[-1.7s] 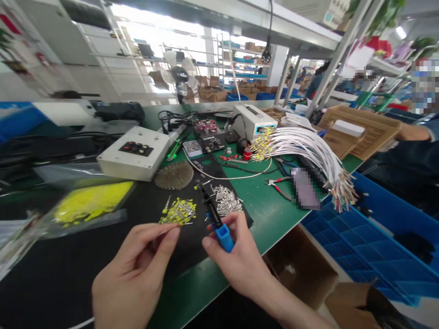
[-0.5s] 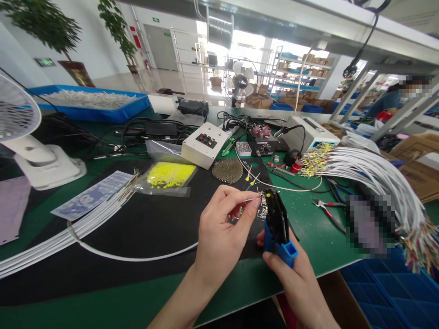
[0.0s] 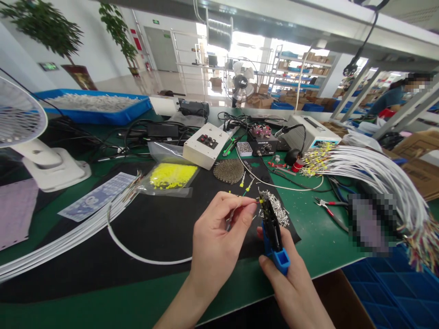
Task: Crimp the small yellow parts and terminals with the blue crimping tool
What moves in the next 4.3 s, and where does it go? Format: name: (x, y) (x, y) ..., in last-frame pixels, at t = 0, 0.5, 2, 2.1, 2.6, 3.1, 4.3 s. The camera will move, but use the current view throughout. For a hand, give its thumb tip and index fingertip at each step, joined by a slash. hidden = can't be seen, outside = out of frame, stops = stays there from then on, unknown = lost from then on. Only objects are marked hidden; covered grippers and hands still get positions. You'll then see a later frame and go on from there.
blue-handled crimping tool: (274, 243) (258, 258) (271, 259) (273, 256) (272, 233) (271, 225) (322, 276)
white multi-core cable: (145, 260) (129, 275) (130, 277) (130, 281) (124, 289) (121, 293) (139, 293)
yellow-sleeved pin terminal: (261, 201) (243, 220) (254, 221) (254, 220) (260, 201) (260, 194) (268, 226)
left hand: (252, 208)/(257, 205) (233, 232)/(236, 228) (252, 236)/(258, 229) (254, 233)/(260, 228) (261, 212)/(266, 210) (263, 203)/(265, 201) (260, 231)/(265, 228)
right hand: (264, 256)/(265, 227) (263, 274)/(259, 235) (264, 268)/(259, 245) (264, 264)/(259, 249) (260, 238)/(262, 245) (259, 230)/(263, 240) (317, 300)/(292, 264)

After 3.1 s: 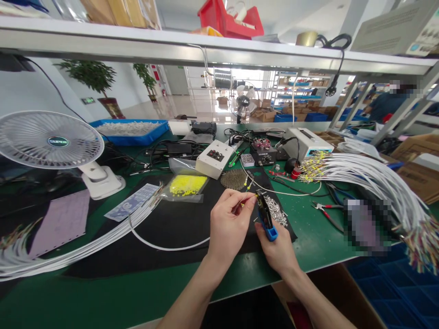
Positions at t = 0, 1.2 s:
blue-handled crimping tool: (267, 220) (302, 255)
white multi-core cable: (165, 249) (172, 256)
yellow-sleeved pin terminal: (257, 196) (261, 218)
left hand: (254, 198)/(256, 197) (254, 221)/(259, 220)
right hand: (256, 224)/(261, 234) (295, 269)/(282, 249)

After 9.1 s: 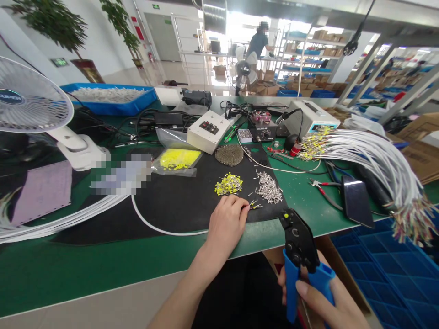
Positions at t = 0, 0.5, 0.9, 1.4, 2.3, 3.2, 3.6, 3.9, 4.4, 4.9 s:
blue-handled crimping tool: (304, 260) (281, 199) (268, 195) (268, 196) (265, 201) (253, 215) (252, 217) (253, 217) (256, 217) (257, 216)
white multi-core cable: (166, 232) (164, 228) (164, 227) (157, 224) (153, 209) (155, 205) (159, 203) (157, 202) (154, 203) (153, 203)
yellow-sleeved pin terminal: (286, 216) (274, 164) (258, 162) (258, 164) (252, 170) (243, 184) stops
left hand: (249, 207)/(250, 207) (243, 205)/(246, 206) (244, 210)/(248, 209) (234, 192)/(237, 191) (239, 175)/(242, 170) (233, 184)/(236, 182) (233, 187)/(237, 185) (233, 188)/(236, 183) (233, 190)/(240, 183) (235, 190)/(242, 182)
right hand: (299, 276)/(288, 264) (263, 209)/(265, 217) (250, 207)/(251, 208) (252, 205)/(255, 212) (251, 204)/(257, 194) (247, 222)/(255, 194) (253, 230)/(257, 196) (254, 229)/(252, 206) (254, 227)/(252, 208) (254, 225)/(253, 205)

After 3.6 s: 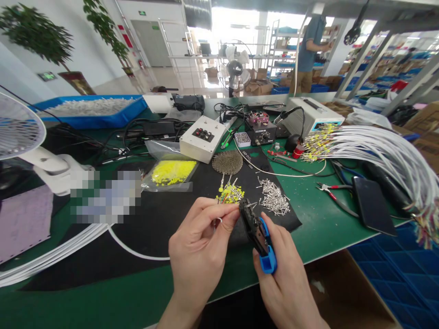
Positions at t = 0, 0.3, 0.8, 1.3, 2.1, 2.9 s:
blue-handled crimping tool: (261, 241) (261, 240) (265, 241) (266, 240) (273, 216) (299, 246)
white multi-core cable: (137, 256) (134, 257) (128, 261) (127, 261) (113, 278) (107, 297)
yellow-sleeved pin terminal: (246, 206) (245, 204) (248, 203) (248, 203) (259, 188) (263, 198)
left hand: (236, 213)/(239, 211) (235, 215)/(239, 210) (236, 218)/(244, 210) (238, 218)/(246, 210) (254, 197)/(261, 191) (253, 208)/(258, 202)
right hand: (263, 257)/(264, 216) (263, 254)/(259, 227) (263, 252)/(259, 229) (264, 250)/(260, 227) (260, 218)/(261, 225) (293, 257)/(274, 243)

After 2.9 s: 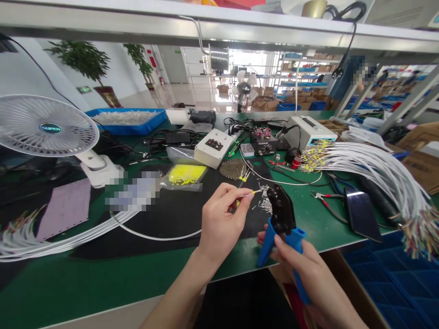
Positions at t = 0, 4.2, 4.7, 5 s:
white multi-core cable: (156, 239) (180, 252) stops
yellow-sleeved pin terminal: hidden (280, 265) (278, 276) (282, 236)
left hand: (250, 197)/(254, 194) (272, 265)/(277, 268) (269, 273)/(273, 277) (253, 242)/(256, 238)

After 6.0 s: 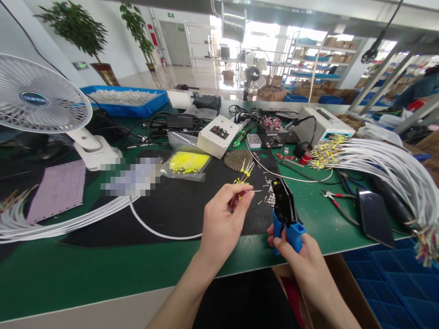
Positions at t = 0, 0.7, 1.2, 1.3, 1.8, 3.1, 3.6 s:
blue-handled crimping tool: (288, 221) (284, 227) (276, 241) (274, 243) (265, 253) (264, 258) (263, 259)
yellow-sleeved pin terminal: (276, 183) (269, 189) (260, 198) (257, 202) (250, 213) (248, 217) (248, 219)
left hand: (251, 196)/(253, 192) (257, 196)/(259, 194) (252, 205)/(257, 202) (250, 209)/(254, 207) (244, 218)/(248, 217) (239, 225)/(248, 219) (239, 227)/(247, 220)
right hand: (274, 234)/(271, 233) (271, 238)/(269, 236) (266, 248)/(265, 244) (264, 254)/(266, 246) (265, 268)/(265, 229) (267, 277)/(266, 232) (263, 267)/(263, 236)

